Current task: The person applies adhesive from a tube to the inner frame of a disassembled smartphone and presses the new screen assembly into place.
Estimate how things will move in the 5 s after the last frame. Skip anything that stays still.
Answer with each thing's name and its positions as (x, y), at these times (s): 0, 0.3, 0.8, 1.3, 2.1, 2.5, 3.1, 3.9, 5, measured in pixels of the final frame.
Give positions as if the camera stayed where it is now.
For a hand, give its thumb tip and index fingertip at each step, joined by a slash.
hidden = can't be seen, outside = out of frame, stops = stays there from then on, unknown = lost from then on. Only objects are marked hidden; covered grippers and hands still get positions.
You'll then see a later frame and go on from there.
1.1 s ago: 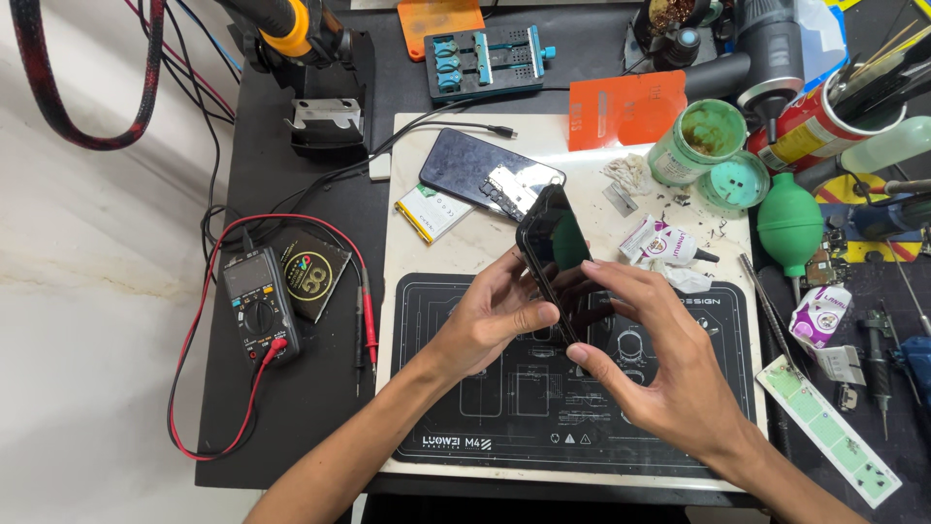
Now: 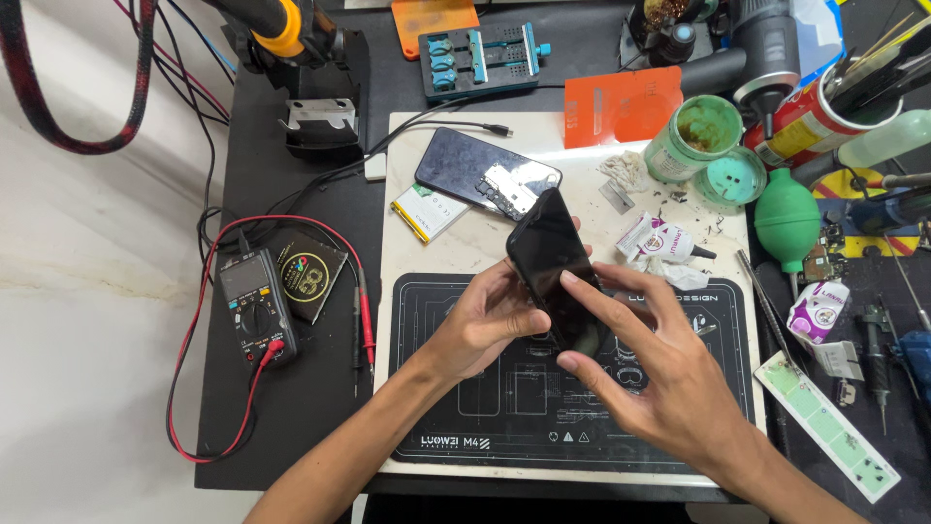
black smartphone screen and frame assembly: (556, 271) (588, 360) (592, 415) (591, 415) (599, 339) (634, 318) (638, 245) (653, 267) (659, 281)
left hand: (546, 325)/(566, 245) (537, 396)/(602, 344) (529, 443)/(607, 397) (524, 443)/(605, 397) (606, 368)/(609, 254) (653, 342)/(644, 221) (648, 235)/(647, 189) (663, 254)/(651, 206) (664, 273)/(669, 238)
right hand: (563, 368)/(565, 284) (639, 349)/(657, 256) (616, 422)/(599, 383) (613, 418)/(600, 399) (647, 311)/(640, 274) (690, 258)/(681, 231) (651, 349)/(714, 297) (648, 366)/(676, 343) (639, 370)/(695, 336)

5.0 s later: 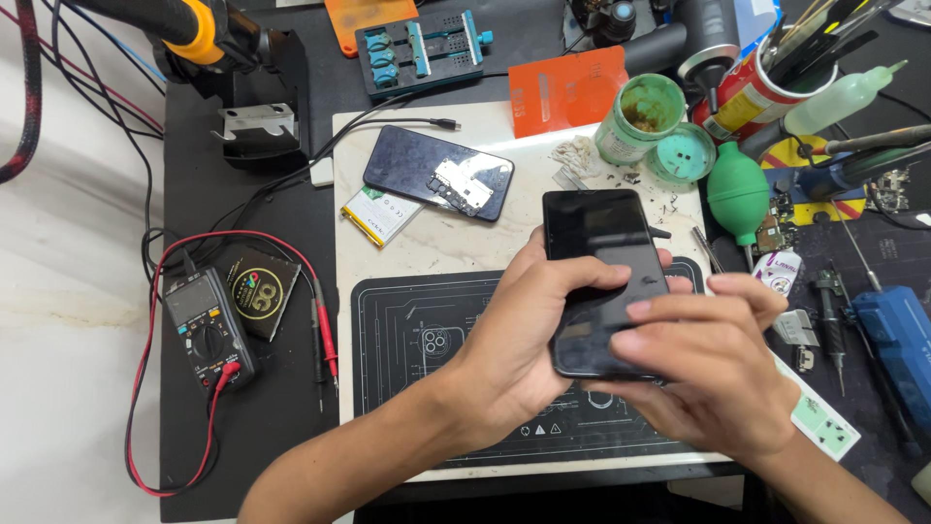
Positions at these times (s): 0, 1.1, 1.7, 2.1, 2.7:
black smartphone screen and frame assembly: (608, 282) (570, 223) (600, 219) (556, 280) (544, 319)
left hand: (613, 274)/(619, 234) (594, 237)/(500, 107) (576, 271)/(640, 185) (546, 289)/(535, 206) (539, 321)/(553, 267)
right hand: (594, 378)/(644, 344) (657, 373)/(674, 288) (620, 253)/(608, 262) (612, 260)/(584, 259) (781, 252)/(792, 247)

